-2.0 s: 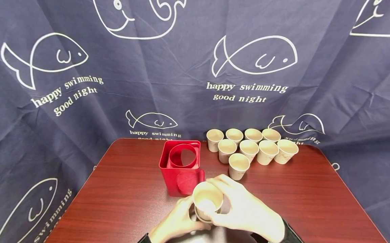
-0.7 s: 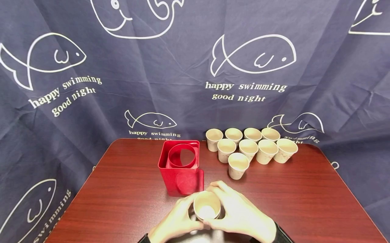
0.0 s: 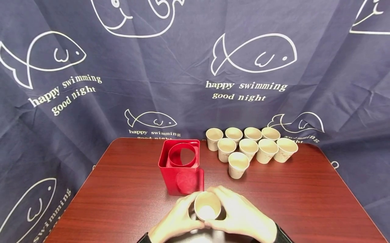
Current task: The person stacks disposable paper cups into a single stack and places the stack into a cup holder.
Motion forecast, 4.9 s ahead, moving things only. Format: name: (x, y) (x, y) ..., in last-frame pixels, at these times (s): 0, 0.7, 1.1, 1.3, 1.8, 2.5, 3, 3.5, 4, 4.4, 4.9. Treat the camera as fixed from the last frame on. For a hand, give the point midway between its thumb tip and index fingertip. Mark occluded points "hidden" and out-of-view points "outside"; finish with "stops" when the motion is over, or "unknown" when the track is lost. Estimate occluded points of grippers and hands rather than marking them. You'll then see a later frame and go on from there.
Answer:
right hand: (202, 213) (217, 202) (233, 196) (239, 190) (241, 176) (239, 169) (237, 165) (234, 162) (236, 159) stops

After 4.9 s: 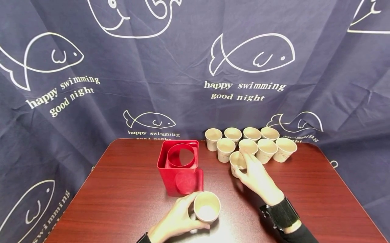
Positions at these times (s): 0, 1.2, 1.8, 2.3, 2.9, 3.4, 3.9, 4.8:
beige paper cup: (238, 163) (235, 169) (233, 169) (232, 169) (229, 168) (223, 174) (218, 183) (208, 200)
right hand: (236, 160) (232, 165) (229, 166) (225, 168) (223, 168) (218, 173) unknown

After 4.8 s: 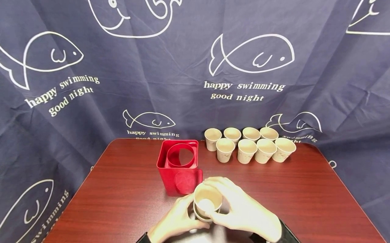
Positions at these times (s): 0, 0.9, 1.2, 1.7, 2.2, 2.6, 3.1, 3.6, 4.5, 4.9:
beige paper cup: (208, 199) (207, 205) stops
right hand: (200, 204) (200, 210) (200, 210) (201, 212) (225, 201) (244, 192) (258, 177) (259, 164) (249, 157) (248, 151)

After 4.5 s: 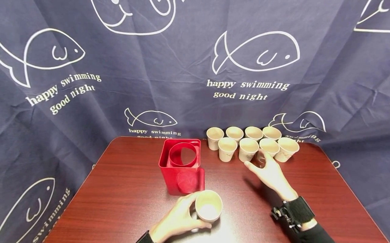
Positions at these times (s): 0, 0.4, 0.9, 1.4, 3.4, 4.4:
beige paper cup: (248, 150) (247, 149) (246, 149) (246, 154) (223, 179) (210, 191)
right hand: (251, 157) (250, 151) (248, 146) (247, 153) (220, 180) (209, 192)

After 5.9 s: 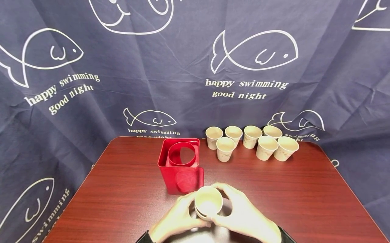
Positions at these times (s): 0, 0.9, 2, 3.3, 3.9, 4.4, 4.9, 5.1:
right hand: (207, 205) (206, 208) (246, 184) (265, 153) (267, 149) (267, 148) stops

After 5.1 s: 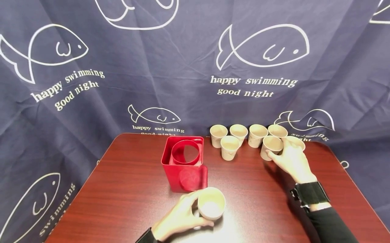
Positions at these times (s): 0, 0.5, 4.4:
beige paper cup: (272, 147) (270, 148) (212, 197)
right hand: (274, 145) (271, 144) (210, 200)

